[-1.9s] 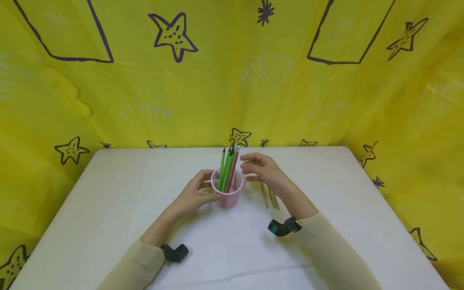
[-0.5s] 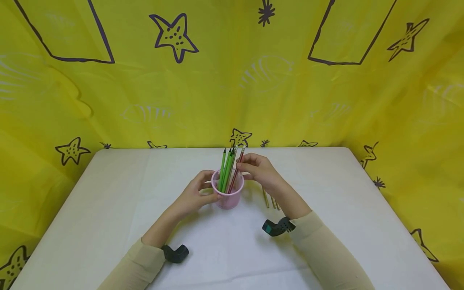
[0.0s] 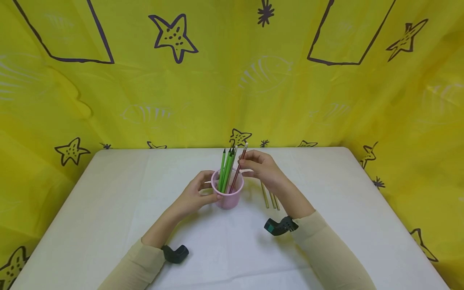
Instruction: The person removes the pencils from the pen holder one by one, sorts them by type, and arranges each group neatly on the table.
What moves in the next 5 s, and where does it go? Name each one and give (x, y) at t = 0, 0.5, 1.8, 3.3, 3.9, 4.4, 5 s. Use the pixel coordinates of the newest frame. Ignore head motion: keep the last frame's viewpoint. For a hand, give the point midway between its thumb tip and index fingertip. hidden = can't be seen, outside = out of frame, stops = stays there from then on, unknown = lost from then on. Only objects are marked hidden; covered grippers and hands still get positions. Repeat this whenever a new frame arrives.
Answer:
red striped pencil: (239, 168) (242, 166) (251, 158) (269, 162) (278, 167) (283, 170) (283, 173)
right hand: (243, 162) (247, 159) (259, 149) (278, 150) (285, 155) (289, 159) (289, 160)

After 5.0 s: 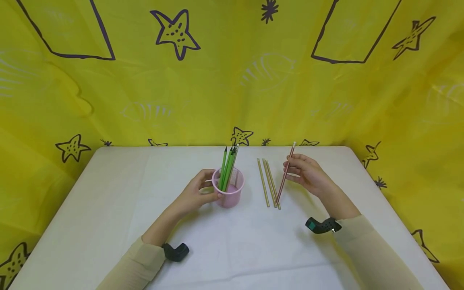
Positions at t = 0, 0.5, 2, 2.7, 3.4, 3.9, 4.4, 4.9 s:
red striped pencil: (286, 173) (289, 176) (274, 188) stops
gold pencil: (233, 168) (233, 168) (233, 168) (233, 168) (233, 168) (233, 168) (237, 169) (242, 165)
right hand: (291, 159) (292, 161) (284, 168) (267, 165) (243, 161) (239, 162) (243, 163) (247, 159)

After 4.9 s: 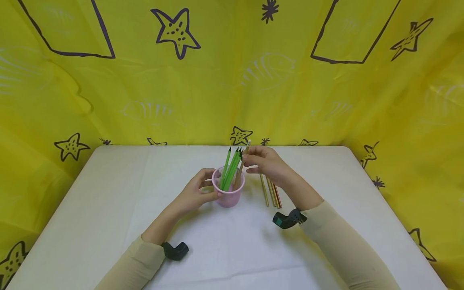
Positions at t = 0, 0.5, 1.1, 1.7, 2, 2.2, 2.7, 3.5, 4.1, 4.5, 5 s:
gold pencil: (241, 164) (246, 163) (252, 158) (266, 150) (271, 151) (273, 152) (279, 157) (288, 163) (288, 169) (287, 173) (286, 178)
right hand: (247, 158) (253, 155) (260, 149) (275, 141) (281, 140) (284, 140) (289, 145) (295, 150) (293, 154) (290, 158) (286, 162)

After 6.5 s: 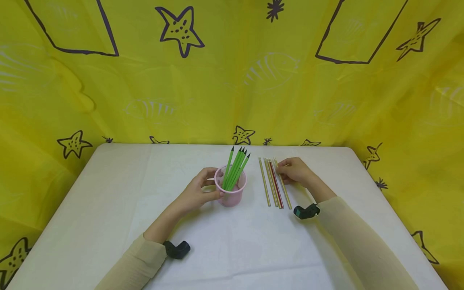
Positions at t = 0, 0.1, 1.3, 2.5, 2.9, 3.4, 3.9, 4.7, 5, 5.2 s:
green pencil: (228, 168) (228, 168) (228, 168) (228, 168) (228, 168) (229, 169) (224, 164) (210, 153) (192, 155) (183, 159)
right hand: (280, 170) (280, 170) (253, 177) (238, 182) stops

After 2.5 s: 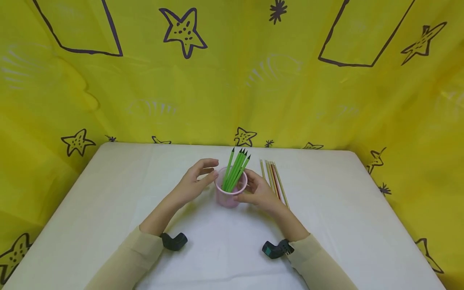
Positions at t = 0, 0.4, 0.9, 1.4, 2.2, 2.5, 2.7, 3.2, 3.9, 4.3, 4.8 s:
green pencil: (228, 168) (228, 168) (230, 170) (225, 165) (210, 153) (192, 154) (182, 158) (173, 170) (170, 180) (170, 183) (170, 186)
left hand: (222, 168) (234, 163) (236, 163) (229, 156) (211, 142) (193, 143) (184, 146) (175, 156) (174, 166) (175, 168) (177, 173)

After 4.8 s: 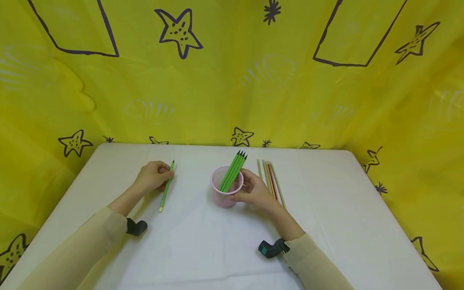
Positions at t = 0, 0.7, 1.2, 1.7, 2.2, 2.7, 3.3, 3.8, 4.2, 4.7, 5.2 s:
green pencil: hidden hidden hidden (231, 171) (231, 171) (231, 171) (227, 171) (222, 162) (212, 153) (200, 157) (183, 166)
left hand: (174, 173) (175, 174) (176, 165) (207, 154) (232, 153) (242, 154) (238, 156) (226, 145) (215, 134) (201, 138) (185, 146)

